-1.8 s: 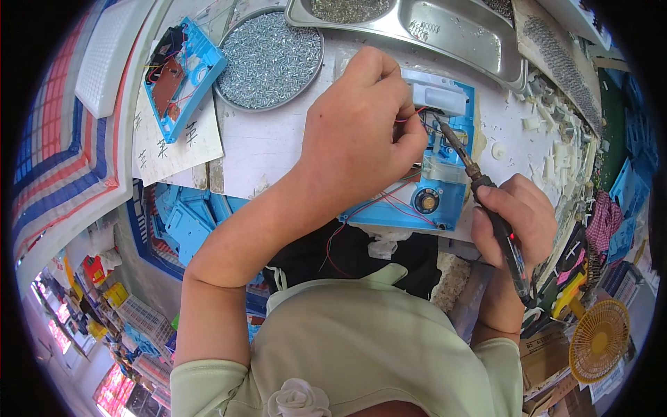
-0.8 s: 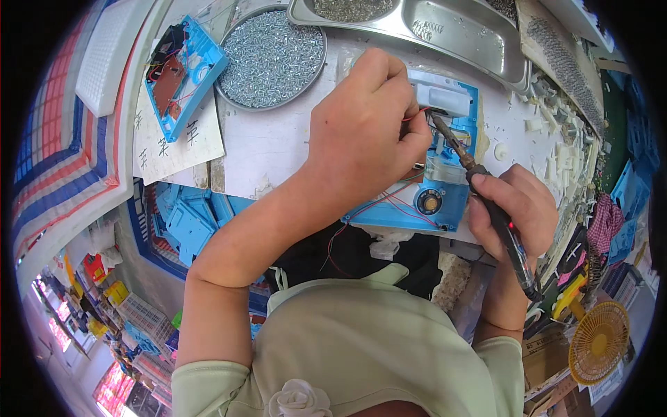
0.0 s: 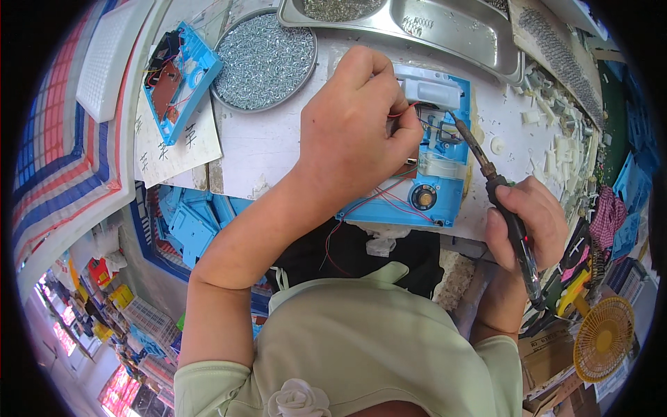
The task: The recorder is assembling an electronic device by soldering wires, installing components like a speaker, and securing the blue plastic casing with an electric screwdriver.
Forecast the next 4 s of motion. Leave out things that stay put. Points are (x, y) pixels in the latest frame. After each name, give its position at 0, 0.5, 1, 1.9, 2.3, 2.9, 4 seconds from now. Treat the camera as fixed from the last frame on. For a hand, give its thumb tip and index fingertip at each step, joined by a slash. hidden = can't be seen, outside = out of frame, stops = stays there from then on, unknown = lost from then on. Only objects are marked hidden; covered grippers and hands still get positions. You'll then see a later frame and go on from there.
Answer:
black soldering iron: (499, 191) (512, 194) (557, 208) (555, 249) (534, 247) (522, 241) (558, 252)
left hand: (399, 110)/(392, 109) (398, 109)/(392, 105) (433, 167)/(443, 159) (410, 179)/(419, 174) (406, 179)/(416, 176) stops
right hand: (488, 204)/(501, 185) (496, 207)/(510, 186) (524, 222)/(553, 198) (511, 256)/(527, 229) (484, 252)/(491, 230) (475, 248)/(482, 228) (493, 258)/(507, 234)

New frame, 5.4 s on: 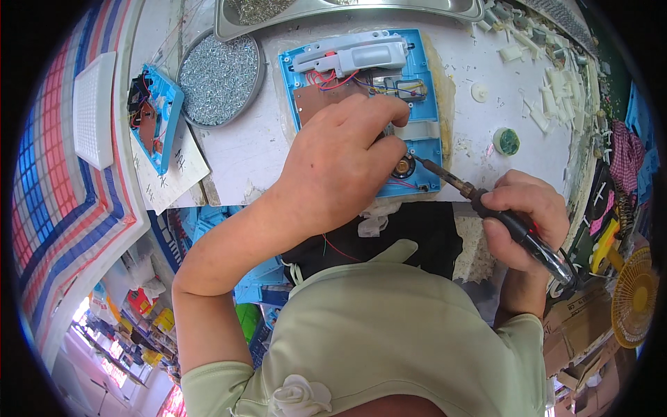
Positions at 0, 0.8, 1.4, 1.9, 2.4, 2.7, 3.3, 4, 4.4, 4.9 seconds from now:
black soldering iron: (488, 204) (490, 218) (632, 312) (626, 219) stops
left hand: (382, 158)/(396, 149) (391, 161)/(390, 151) (373, 154)/(381, 145) (377, 157)/(386, 146) (353, 148)/(360, 130) (367, 151)/(392, 136) (365, 125)/(386, 105) (385, 112)/(406, 91) (385, 119)/(407, 97) (389, 115)/(409, 96)
right hand: (481, 221)/(488, 195) (503, 213)/(508, 185) (622, 302)/(624, 302) (586, 245)/(593, 216) (408, 178)/(419, 169) (411, 177)/(420, 168) (432, 91)/(448, 90) (430, 93)/(443, 85) (432, 95)/(448, 93) (445, 90)/(450, 88)

